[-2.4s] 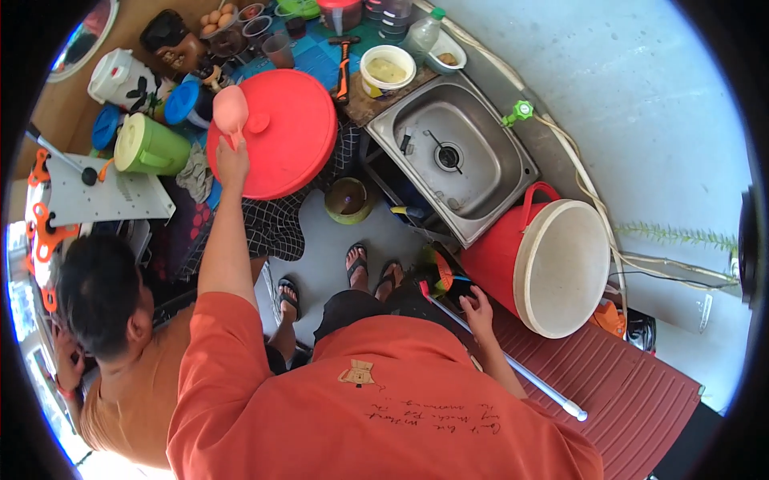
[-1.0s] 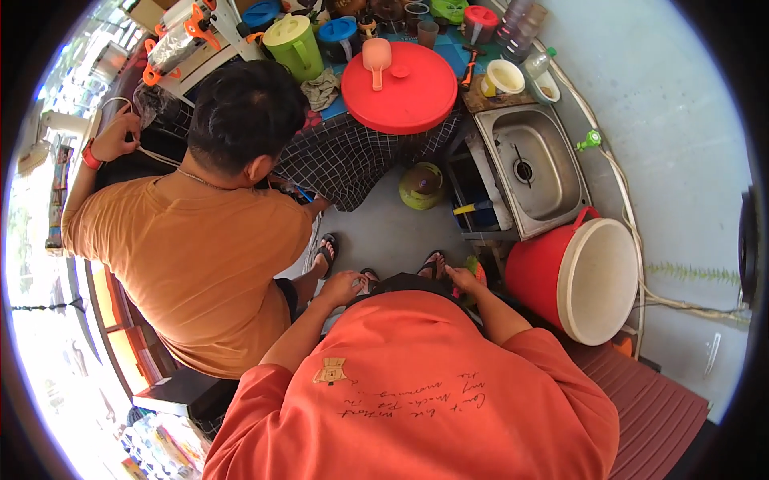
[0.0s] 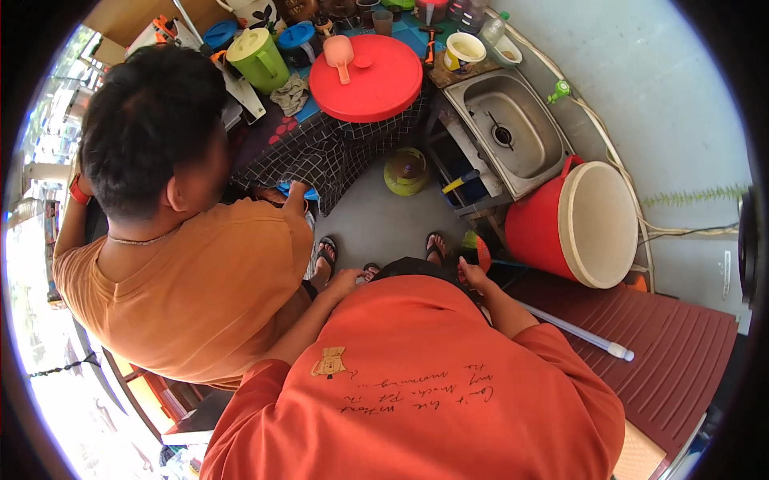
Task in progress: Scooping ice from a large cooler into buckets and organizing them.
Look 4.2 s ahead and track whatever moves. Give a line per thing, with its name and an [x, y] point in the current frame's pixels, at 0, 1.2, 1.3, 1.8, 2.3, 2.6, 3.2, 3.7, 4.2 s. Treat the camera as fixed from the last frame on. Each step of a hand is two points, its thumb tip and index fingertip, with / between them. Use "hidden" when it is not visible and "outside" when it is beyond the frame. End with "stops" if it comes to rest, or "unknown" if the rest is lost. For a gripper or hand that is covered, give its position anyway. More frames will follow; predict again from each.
pink plastic ice scoop: [339, 55] [339, 55] [339, 55] [339, 55] [339, 55] [339, 55] [323, 57] [338, 194] hidden
round blue lid with knob: hidden [363, 239] [364, 234] [366, 230] [375, 207] [411, 174] [431, 140] [414, 95] [342, 148]
left hand: [366, 284]/[366, 274] [381, 269]/[374, 257] [374, 259]/[366, 244] [366, 246]/[361, 231] [381, 220]/[375, 197] [396, 126]/[389, 111] [327, 82]/[316, 83] [335, 230]/[339, 244] [368, 265]/[361, 256]
right hand: [459, 257]/[458, 270] [386, 229]/[394, 206] [390, 209]/[394, 199] [416, 209]/[424, 202] [424, 214]/[419, 211] [474, 195]/[460, 189] [494, 168]/[477, 165] [480, 106]/[471, 104] [397, 146]/[393, 144]

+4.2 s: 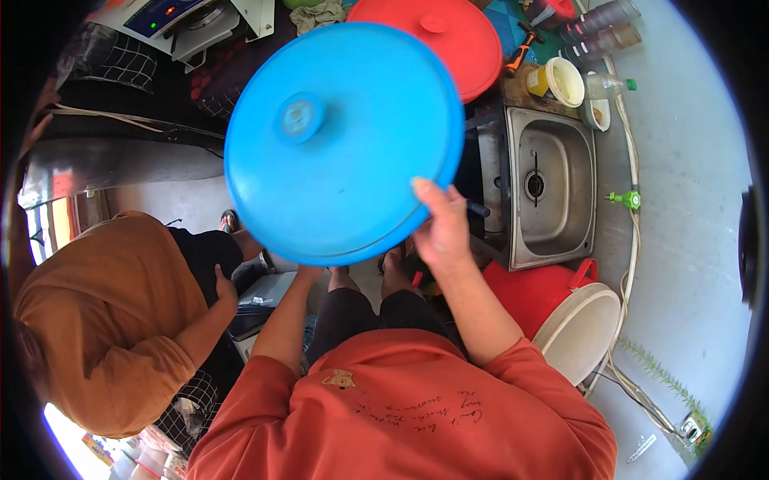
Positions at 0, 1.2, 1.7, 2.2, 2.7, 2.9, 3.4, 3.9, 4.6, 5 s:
pink plastic ice scoop: hidden [336, 237] [319, 217] [327, 199] [349, 202] [341, 208] [334, 138] [407, 6] [413, 7] [413, 7]
round blue lid with knob: [340, 142] [273, 194] [274, 217] stops
left hand: [325, 248]/[321, 236] [286, 248]/[269, 230] [310, 235]/[306, 229] [319, 214]/[321, 208] [333, 218]/[340, 208] [321, 230]/[327, 214] [321, 180]/[311, 161] [380, 34]/[388, 15] [303, 169]/[301, 158] [300, 233]/[306, 231]
right hand: [418, 182]/[414, 166] [266, 187]/[275, 188] [334, 228]/[338, 216] [377, 248]/[393, 222] [384, 245]/[397, 223] [383, 248]/[392, 229] [407, 256]/[413, 246] [412, 263]/[418, 256] [365, 249]/[381, 246] [388, 236]/[398, 237]

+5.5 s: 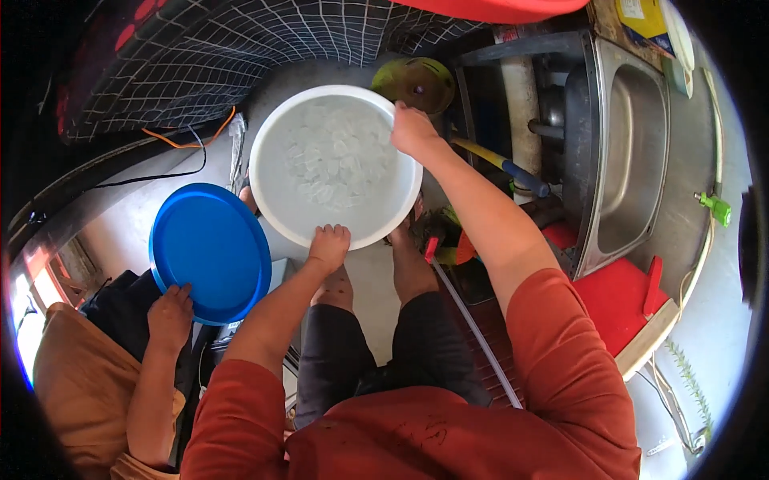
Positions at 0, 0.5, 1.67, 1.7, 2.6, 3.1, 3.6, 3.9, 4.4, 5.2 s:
blue cooler bucket with white rim: [336, 168] [323, 159] [332, 185] [340, 187] [625, 339] [663, 433] [654, 455] [634, 472] outside outside
left hand: [340, 245]/[340, 237] [353, 242]/[348, 229] [346, 282]/[336, 265] [351, 294]/[341, 276] unknown
right hand: [398, 129]/[399, 114] [430, 149]/[423, 147] [408, 240]/[387, 227] [413, 247]/[392, 233] [510, 364]/[497, 332] [527, 429]/[521, 391] [511, 466]/[507, 425] outside/[475, 459] outside outside

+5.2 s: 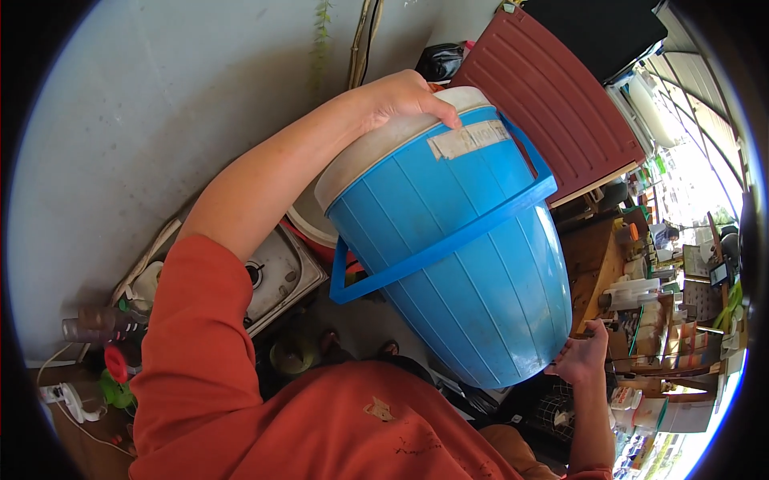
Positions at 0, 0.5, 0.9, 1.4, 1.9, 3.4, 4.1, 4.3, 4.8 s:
blue cooler bucket with white rim: [451, 236] [456, 234] [461, 232] [466, 233] [467, 226] [505, 205] [513, 223] [524, 225] [520, 268]
left hand: [459, 126]/[452, 122] [444, 112]/[442, 114] [436, 108]/[434, 112] [432, 106]/[432, 110] [423, 101]/[425, 106] [365, 85]/[373, 90] [429, 118]/[430, 82] [488, 157]/[454, 95] [576, 362]/[549, 246]
right hand: [588, 320]/[554, 330] [608, 305]/[581, 322] [621, 297]/[589, 313] [628, 293]/[594, 306] [634, 283]/[603, 295] [689, 275]/[662, 246] [555, 310]/[549, 307] [537, 307]/[531, 295] [533, 295]/[530, 289]

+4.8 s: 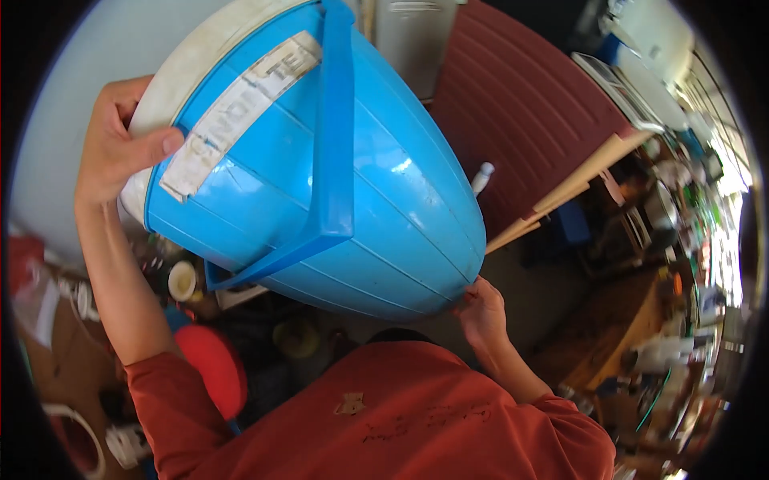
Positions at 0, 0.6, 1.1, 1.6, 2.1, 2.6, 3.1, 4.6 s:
pink plastic ice scoop: hidden [192, 398] [192, 398] [192, 398] [192, 398] [192, 398] [192, 398] [289, 455]
blue cooler bucket with white rim: [312, 168] [205, 262] [232, 331] [315, 363] [346, 388] [330, 416] stops
round red lid with knob: [213, 370] [213, 370] [213, 370] [213, 370] [213, 370] [213, 370] [213, 370] [159, 476]
left hand: [178, 142]/[192, 95] [121, 302]/[108, 267] [293, 351]/[258, 351] [337, 355]/[317, 361] [353, 384]/[342, 386] [352, 400]/[351, 401] [353, 404]/[349, 408] [324, 437]/[323, 445]
right hand: [467, 285]/[465, 278] [363, 281]/[366, 281] [345, 284]/[338, 292] [380, 296]/[379, 306] [426, 303]/[431, 303] [452, 304]/[454, 303] [446, 292]/[450, 292] [207, 381]/[194, 376]

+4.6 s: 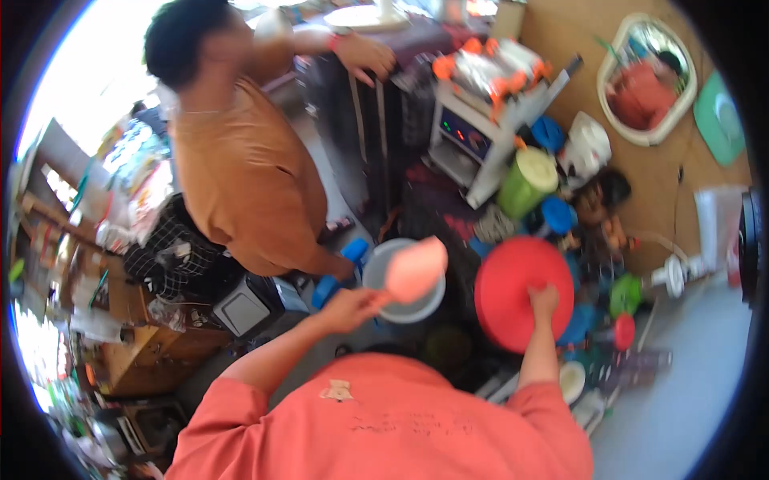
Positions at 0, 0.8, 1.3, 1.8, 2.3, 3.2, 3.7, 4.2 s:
pink plastic ice scoop: [410, 275] [342, 267] [328, 273] [355, 275] [402, 283] [404, 324] [431, 349] [461, 382]
round red lid with knob: [524, 294] [474, 322] [457, 328] [468, 333] [492, 339] outside outside outside
left hand: [377, 311]/[379, 296] [324, 319]/[330, 302] [311, 321]/[319, 311] [328, 317]/[333, 302] [365, 323]/[373, 305] [350, 332]/[355, 330] [379, 353]/[387, 348] [414, 384]/[425, 373]
right hand: [528, 289]/[544, 284] [484, 323]/[499, 310] [466, 333]/[481, 319] [475, 340]/[493, 324] [501, 345]/[520, 329] outside outside outside

